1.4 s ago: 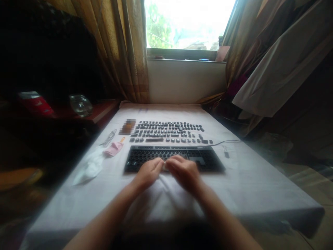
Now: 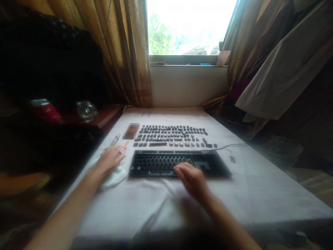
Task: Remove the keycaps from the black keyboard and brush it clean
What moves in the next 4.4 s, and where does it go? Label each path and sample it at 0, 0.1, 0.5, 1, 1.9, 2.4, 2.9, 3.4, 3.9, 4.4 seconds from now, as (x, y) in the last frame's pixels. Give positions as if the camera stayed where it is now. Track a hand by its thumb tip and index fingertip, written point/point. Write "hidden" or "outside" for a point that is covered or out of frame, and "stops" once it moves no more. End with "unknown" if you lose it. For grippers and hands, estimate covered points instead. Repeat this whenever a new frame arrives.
orange-handled brush: (126, 144) (126, 144) (126, 144) (123, 149) (126, 143) (182, 162) (186, 150) (213, 139) stops
pink cloth: (122, 151) (122, 154) (122, 159) hidden hidden (119, 160) (119, 160) hidden hidden hidden
left hand: (123, 155)/(123, 151) (122, 155)/(123, 152) (118, 157)/(121, 159) (121, 156)/(118, 152) (124, 146)/(126, 145) (166, 168)/(167, 170) (167, 158)/(167, 163) (131, 148)/(131, 148) (133, 148)/(134, 149) (146, 152)/(148, 155)
right hand: (177, 170)/(173, 172) (177, 170)/(173, 173) (179, 172)/(175, 175) (180, 173)/(176, 177) (181, 172)/(177, 175) (176, 161)/(172, 163) (189, 145)/(188, 150) (210, 137)/(211, 140) stops

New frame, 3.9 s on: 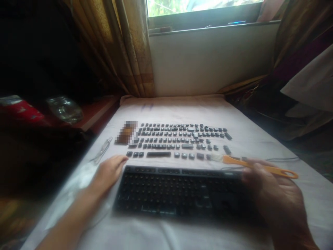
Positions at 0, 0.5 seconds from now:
left hand: (124, 161)/(127, 161) (137, 177)/(140, 179)

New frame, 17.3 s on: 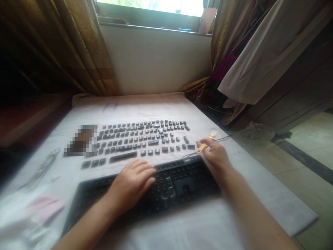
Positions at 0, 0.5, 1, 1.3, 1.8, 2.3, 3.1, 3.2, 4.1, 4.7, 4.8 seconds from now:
orange-handled brush: (205, 144) (198, 147) (212, 144) (230, 140) (222, 141) (190, 154) (184, 155) stops
left hand: (151, 177)/(155, 172) (147, 177)/(151, 172) (147, 179)/(150, 168) (133, 194)/(135, 173) (121, 222)/(122, 178) (121, 225)/(121, 179) stops
right hand: (199, 144)/(199, 144) (193, 145)/(191, 146) (204, 139)/(202, 140) (231, 135)/(214, 135) (219, 135)/(216, 138) (184, 151)/(185, 154) (180, 154)/(179, 157) (181, 153)/(181, 154) (180, 153)/(181, 157) stops

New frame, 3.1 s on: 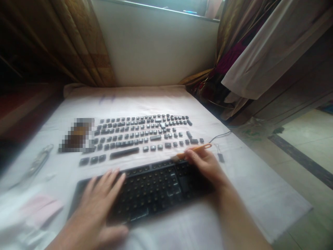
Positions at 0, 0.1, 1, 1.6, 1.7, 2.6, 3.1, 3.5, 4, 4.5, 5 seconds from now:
orange-handled brush: (190, 152) (192, 151) (193, 151) (191, 152) (192, 151) (194, 151) (197, 149) (192, 151) stops
right hand: (187, 151)/(184, 153) (188, 149)/(186, 151) (186, 149)/(185, 153) (185, 150)/(183, 153) (185, 149)/(183, 153) (188, 147)/(186, 154) (192, 145)/(189, 152) (188, 147)/(184, 152) (186, 149)/(184, 152) (182, 152)/(180, 157) (186, 151)/(182, 155)

